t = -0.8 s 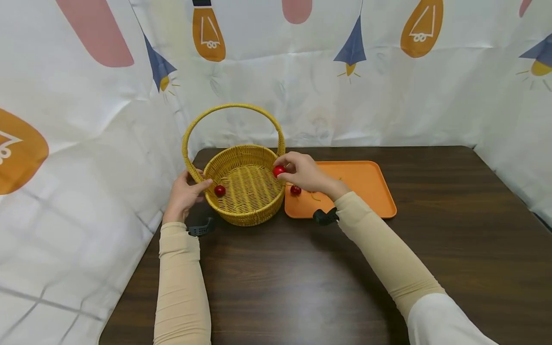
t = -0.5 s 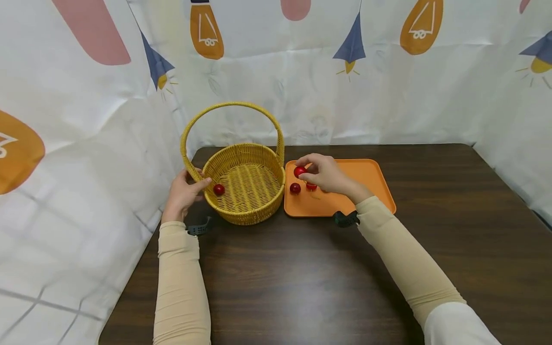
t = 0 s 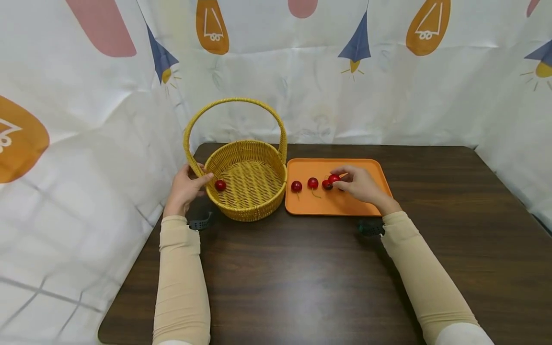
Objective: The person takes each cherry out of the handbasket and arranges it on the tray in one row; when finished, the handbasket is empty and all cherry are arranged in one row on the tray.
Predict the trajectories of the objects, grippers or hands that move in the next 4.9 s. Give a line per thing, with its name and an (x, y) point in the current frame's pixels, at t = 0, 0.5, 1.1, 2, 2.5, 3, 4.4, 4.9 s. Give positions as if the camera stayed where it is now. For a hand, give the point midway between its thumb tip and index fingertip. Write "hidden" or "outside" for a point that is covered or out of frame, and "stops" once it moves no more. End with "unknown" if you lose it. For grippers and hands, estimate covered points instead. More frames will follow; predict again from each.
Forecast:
red cherry: (334, 179) (348, 179) (357, 183) stops
right hand: (325, 179) (340, 178) (349, 182) (353, 184) (354, 177) (330, 177) (239, 183) (220, 186)

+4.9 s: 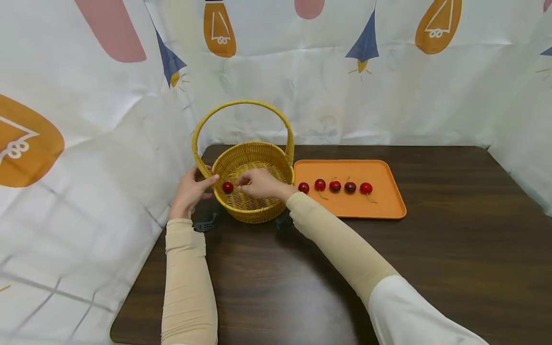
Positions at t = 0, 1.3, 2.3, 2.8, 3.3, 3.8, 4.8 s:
red cherry: (228, 187) (231, 198) (259, 184) (289, 178) (326, 182) (355, 179) (384, 182)
right hand: (227, 187) (219, 199) (247, 186) (279, 181) (316, 183) (347, 178) (377, 183)

